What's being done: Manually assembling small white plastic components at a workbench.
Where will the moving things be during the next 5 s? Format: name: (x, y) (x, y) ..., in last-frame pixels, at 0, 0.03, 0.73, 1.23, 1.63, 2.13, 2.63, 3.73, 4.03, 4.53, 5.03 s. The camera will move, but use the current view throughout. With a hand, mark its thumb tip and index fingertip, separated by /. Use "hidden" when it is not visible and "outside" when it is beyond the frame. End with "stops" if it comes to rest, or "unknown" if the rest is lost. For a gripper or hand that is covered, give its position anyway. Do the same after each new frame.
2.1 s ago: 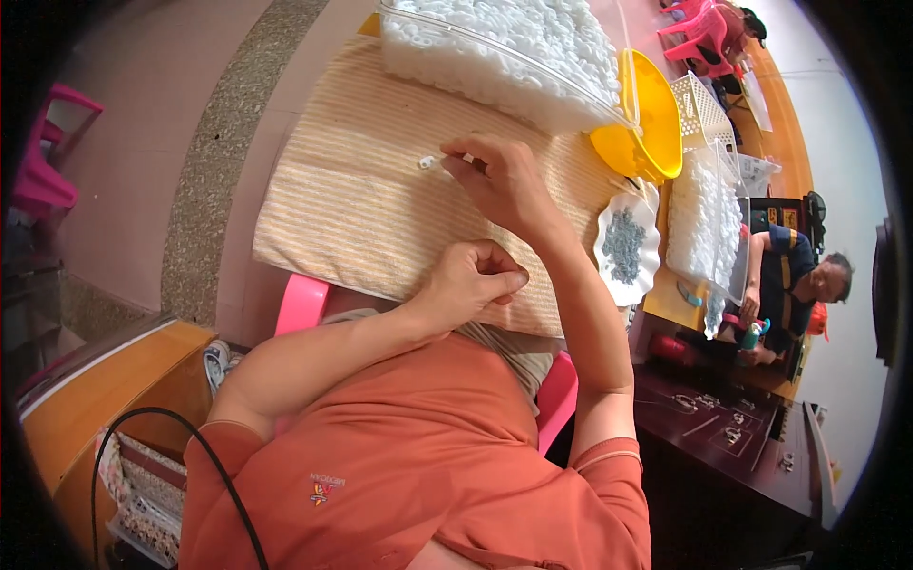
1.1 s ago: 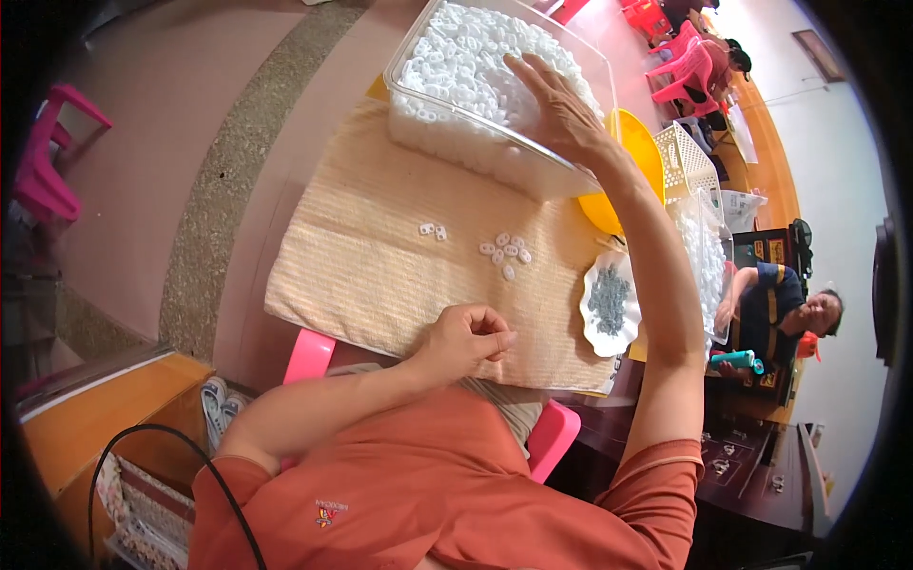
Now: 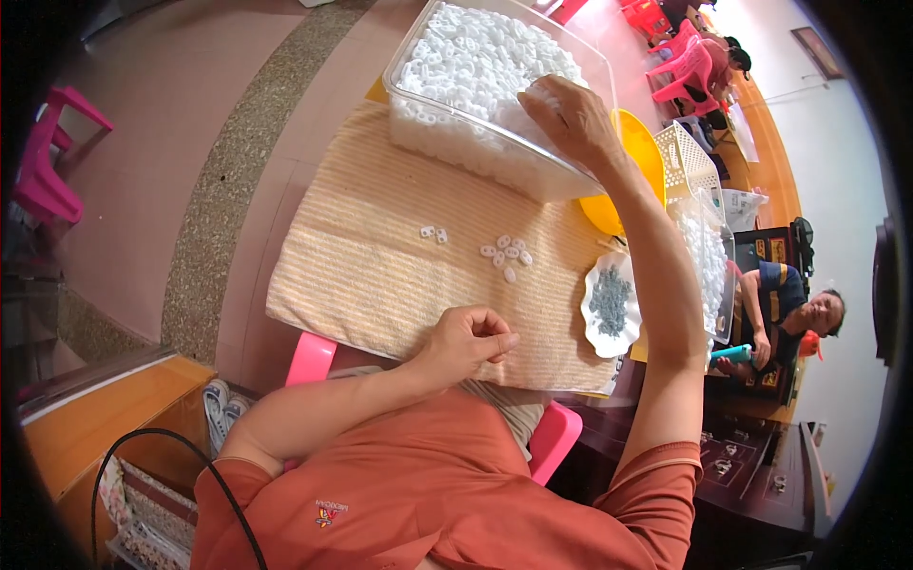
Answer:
handful of white plastic parts: (542, 103) (543, 103) (579, 101) (531, 242) (515, 258) (516, 269) (524, 272) (520, 278) stops
right hand: (528, 100)/(538, 90) (528, 101)/(539, 92) (559, 94)/(573, 97) (509, 235)/(525, 220) (494, 254)/(510, 239) (500, 268)/(509, 246) (515, 280)/(522, 261) (528, 231)/(533, 221) (525, 235)/(523, 224) (530, 227)/(528, 217) (546, 301)/(546, 285)

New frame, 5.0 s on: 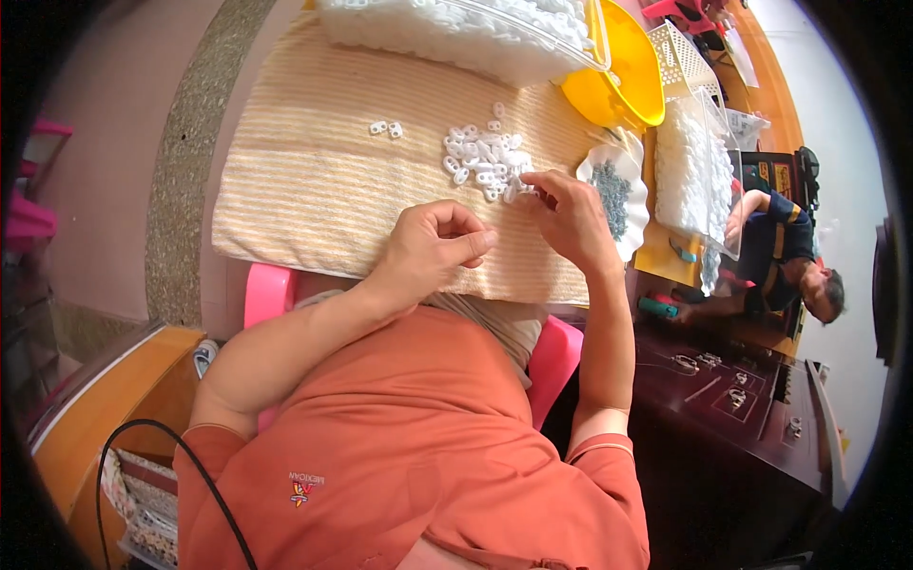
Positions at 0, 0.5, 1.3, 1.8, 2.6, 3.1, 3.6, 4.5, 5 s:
left hand: (493, 238)/(486, 237) (490, 238)/(484, 237) (481, 220)/(482, 225) (445, 192)/(474, 211) (451, 201)/(477, 212) (449, 200)/(473, 211) unknown
right hand: (531, 200)/(529, 181) (517, 202)/(517, 190) (512, 194)/(515, 190) (486, 197)/(495, 177) (505, 206)/(505, 194) (492, 186)/(493, 171) (495, 190)/(497, 179) (505, 203)/(506, 194) (507, 195)/(508, 182)

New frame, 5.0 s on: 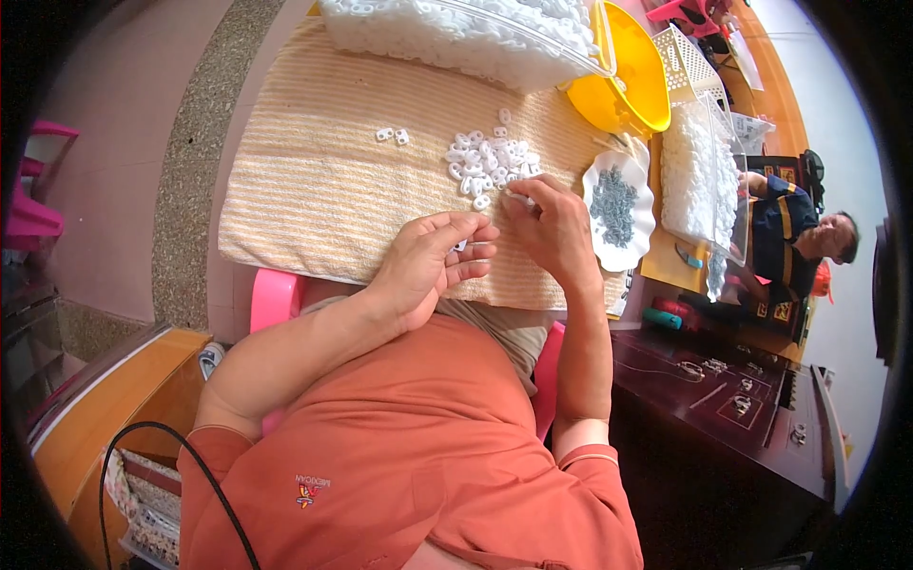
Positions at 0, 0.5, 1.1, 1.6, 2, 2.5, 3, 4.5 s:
right hand: (514, 202)/(515, 188) (502, 193)/(506, 183) (503, 194)/(506, 182) (518, 210)/(523, 202) (526, 188)/(530, 175) (521, 191)/(525, 177) (515, 176)/(518, 171) (513, 173)/(515, 165)

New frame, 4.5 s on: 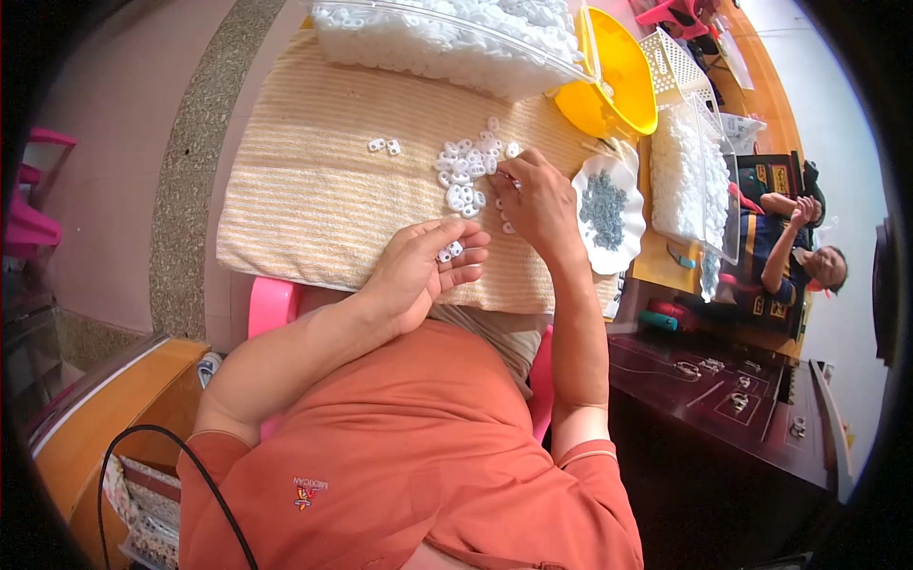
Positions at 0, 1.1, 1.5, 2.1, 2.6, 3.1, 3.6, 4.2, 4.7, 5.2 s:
white oval plastic part: hidden hidden hidden hidden hidden (490, 147) (503, 175) (477, 219) (479, 222) hidden
right hand: (502, 179)/(504, 172) (498, 170)/(497, 143) (501, 171)/(502, 165) (497, 221)/(499, 218) (508, 165)/(502, 143) (498, 156)/(491, 139) (504, 188)/(504, 174) (485, 234)/(482, 216) (486, 236)/(492, 224) (505, 165)/(506, 151)

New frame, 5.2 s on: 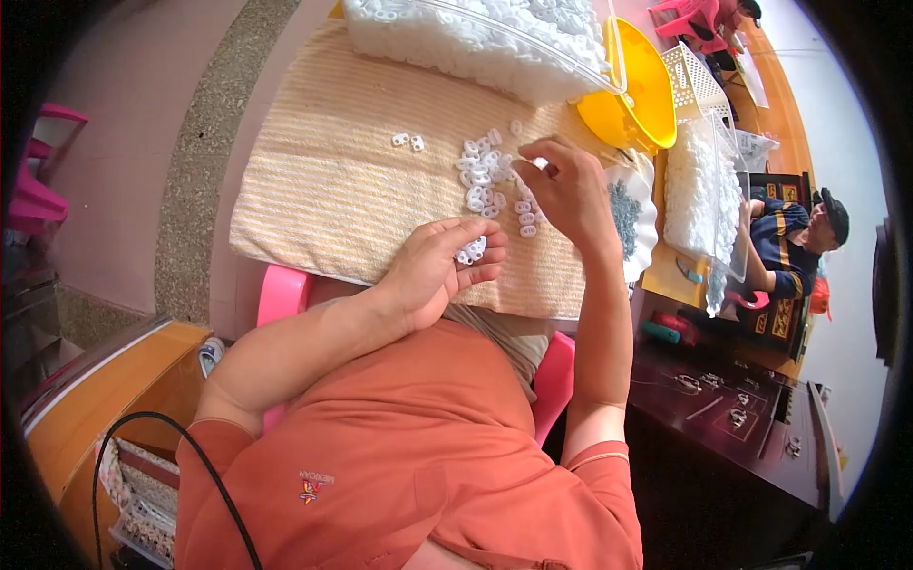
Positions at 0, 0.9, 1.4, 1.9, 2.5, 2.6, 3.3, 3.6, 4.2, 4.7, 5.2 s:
right hand: (527, 169)/(529, 155) (506, 155)/(505, 147) (499, 166)/(497, 155) (497, 174)/(495, 159) (517, 173)/(516, 161) (521, 182)/(519, 167) (501, 188)/(496, 171) (502, 191)/(500, 178) (517, 183)/(519, 175) (514, 215)/(515, 205) (495, 199)/(500, 187)

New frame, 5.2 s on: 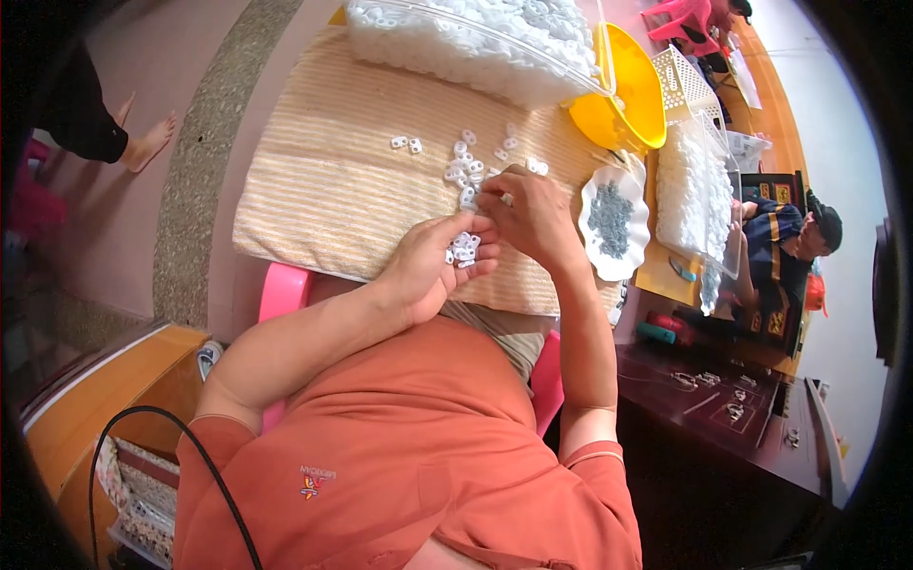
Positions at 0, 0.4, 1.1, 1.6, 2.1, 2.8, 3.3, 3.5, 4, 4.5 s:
left hand: (465, 212)/(487, 224) (467, 213)/(486, 225) (465, 216)/(487, 226) (462, 212)/(484, 222) (463, 212)/(486, 223) (431, 148)/(430, 198) (411, 87)/(379, 107) (420, 102)/(392, 111) (405, 105)/(383, 117) (427, 143)/(405, 137)
right hand: (490, 199)/(494, 188) (507, 203)/(511, 200) (509, 178)/(502, 167) (502, 210)/(500, 202) (500, 194)/(502, 191) (526, 232)/(525, 227) (512, 243)/(513, 239) (512, 244)/(511, 240) (514, 238)/(516, 234) (518, 248)/(519, 240)

